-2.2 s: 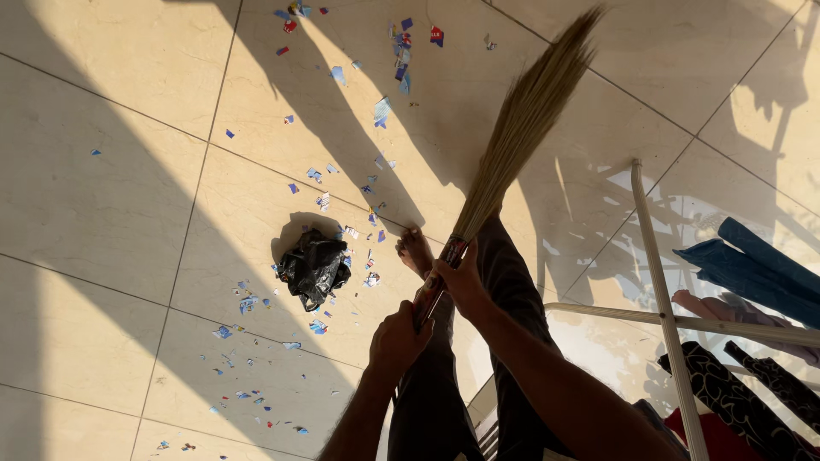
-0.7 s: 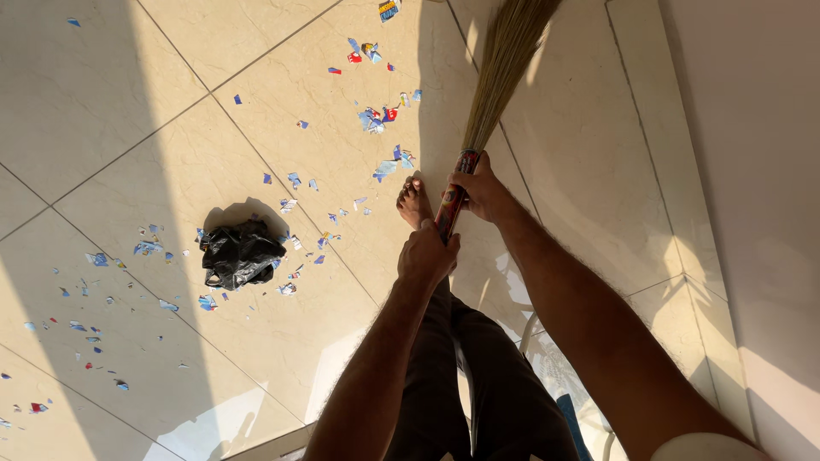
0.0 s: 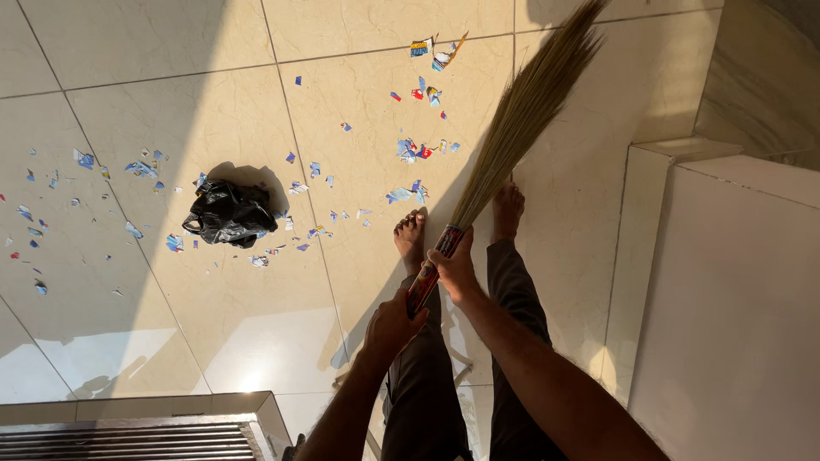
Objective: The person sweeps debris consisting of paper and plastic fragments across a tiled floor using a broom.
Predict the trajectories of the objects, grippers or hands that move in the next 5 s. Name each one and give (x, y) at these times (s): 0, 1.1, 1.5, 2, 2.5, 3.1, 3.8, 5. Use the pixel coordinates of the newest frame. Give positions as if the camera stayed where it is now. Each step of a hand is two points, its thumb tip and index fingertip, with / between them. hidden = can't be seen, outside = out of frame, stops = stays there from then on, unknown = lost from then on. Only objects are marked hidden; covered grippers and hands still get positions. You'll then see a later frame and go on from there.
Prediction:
grass broom with red and black handle: (455, 228) (459, 178) (433, 128) (372, 137) outside outside outside outside
left hand: (427, 313)/(409, 297) (550, 256)/(539, 264) (532, 201)/(523, 203) (492, 152)/(505, 154) outside outside outside outside
right hand: (431, 251)/(460, 218) (474, 207)/(464, 180) (451, 148)/(450, 127) (413, 162)/(385, 120) outside outside outside outside

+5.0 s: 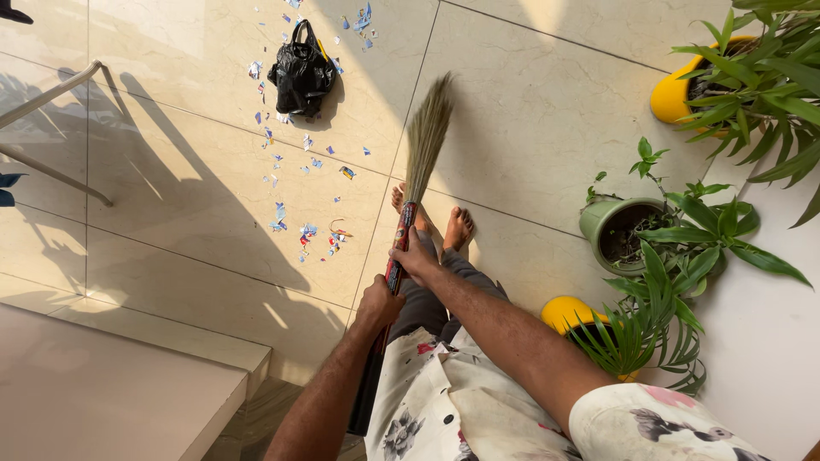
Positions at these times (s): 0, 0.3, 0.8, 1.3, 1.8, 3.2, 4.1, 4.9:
grass broom with red and black handle: (410, 207) (482, 169) (389, 118) (436, 60) (502, 34) outside outside outside
left hand: (401, 296)/(385, 290) (456, 234)/(438, 225) (363, 191)/(354, 188) (397, 148)/(387, 135) (457, 93)/(452, 90) outside outside outside
right hand: (390, 253)/(405, 229) (456, 199)/(468, 187) (368, 163)/(386, 147) (408, 111)/(439, 93) (479, 71)/(495, 64) outside outside outside

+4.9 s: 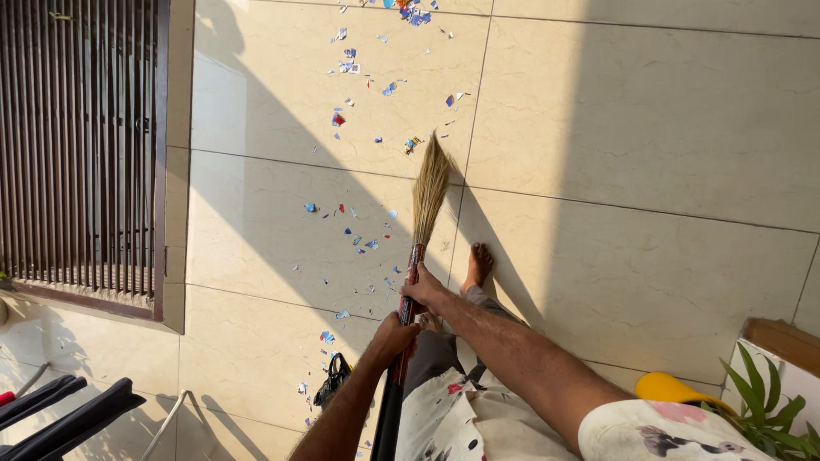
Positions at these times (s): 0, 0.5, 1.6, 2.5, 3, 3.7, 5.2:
grass broom with red and black handle: (418, 248) (531, 188) (457, 106) (408, 25) outside outside outside
pile of blue paper scraps: (410, 9) (410, 9) (410, 9) outside outside outside outside
left hand: (418, 325)/(410, 328) (500, 257)/(489, 262) (438, 176)/(428, 183) (433, 76)/(430, 89) outside outside outside
right hand: (404, 291)/(425, 264) (500, 220)/(524, 207) (437, 154)/(450, 142) (401, 77)/(416, 67) outside outside outside

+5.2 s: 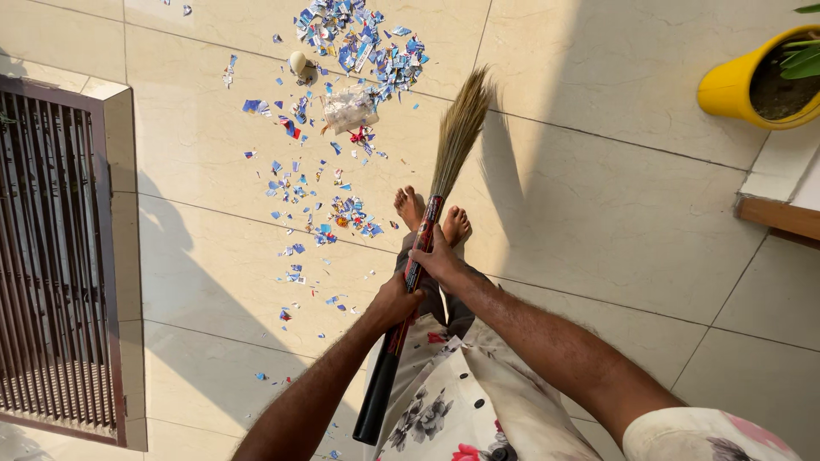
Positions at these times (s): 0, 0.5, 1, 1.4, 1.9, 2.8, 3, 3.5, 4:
grass broom with red and black handle: (437, 200) (436, 132) (346, 141) (447, 23) outside outside outside outside outside
left hand: (421, 292)/(410, 286) (420, 208)/(412, 201) (353, 228)/(346, 237) (437, 119)/(426, 136) (443, 36)/(426, 49) (387, 11)/(371, 24) outside outside outside
right hand: (413, 253)/(423, 231) (415, 177)/(429, 160) (335, 204)/(349, 180) (421, 84)/(438, 66) (419, 19)/(434, 11) (377, 4)/(388, 4) outside outside outside

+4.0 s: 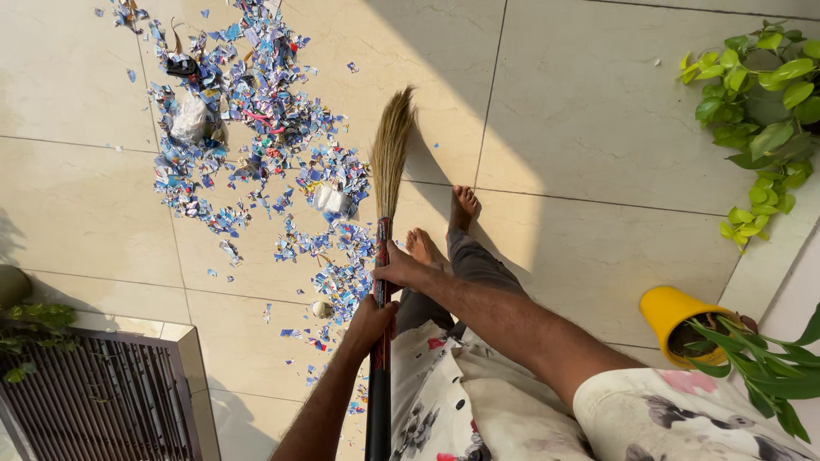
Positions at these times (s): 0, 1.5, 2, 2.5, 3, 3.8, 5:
grass broom with red and black handle: (384, 222) (422, 83) outside outside outside outside outside
left hand: (396, 304)/(391, 316) (403, 181)/(386, 174) (405, 44)/(397, 60) outside outside outside outside
right hand: (373, 274)/(382, 252) (397, 141)/(412, 119) (389, 23)/(401, 12) outside outside outside outside

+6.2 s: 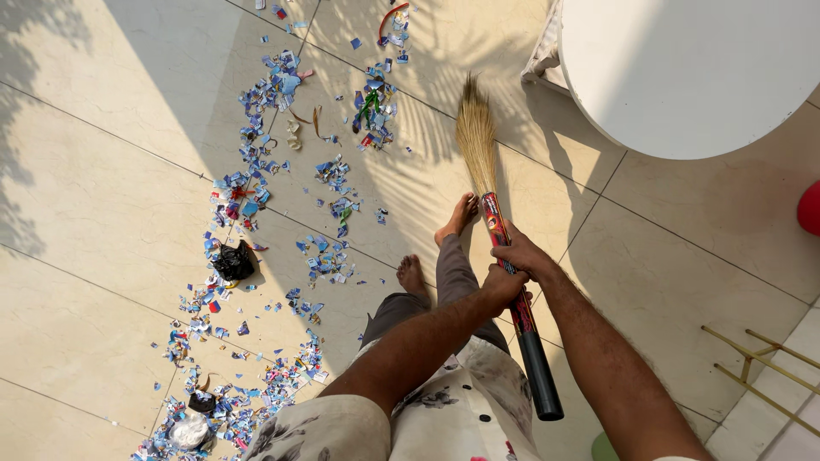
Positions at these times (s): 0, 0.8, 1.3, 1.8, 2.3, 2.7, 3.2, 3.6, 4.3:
grass broom with red and black handle: (489, 197) (481, 137) (514, 26) outside outside outside outside outside outside
left hand: (526, 275)/(517, 275) (561, 207)/(541, 215) (527, 100)/(517, 107) (459, 50)/(439, 61) outside outside outside outside outside
right hand: (494, 252)/(498, 224) (517, 199)/(505, 159) (500, 80)/(507, 68) (425, 48)/(440, 26) outside outside outside outside outside

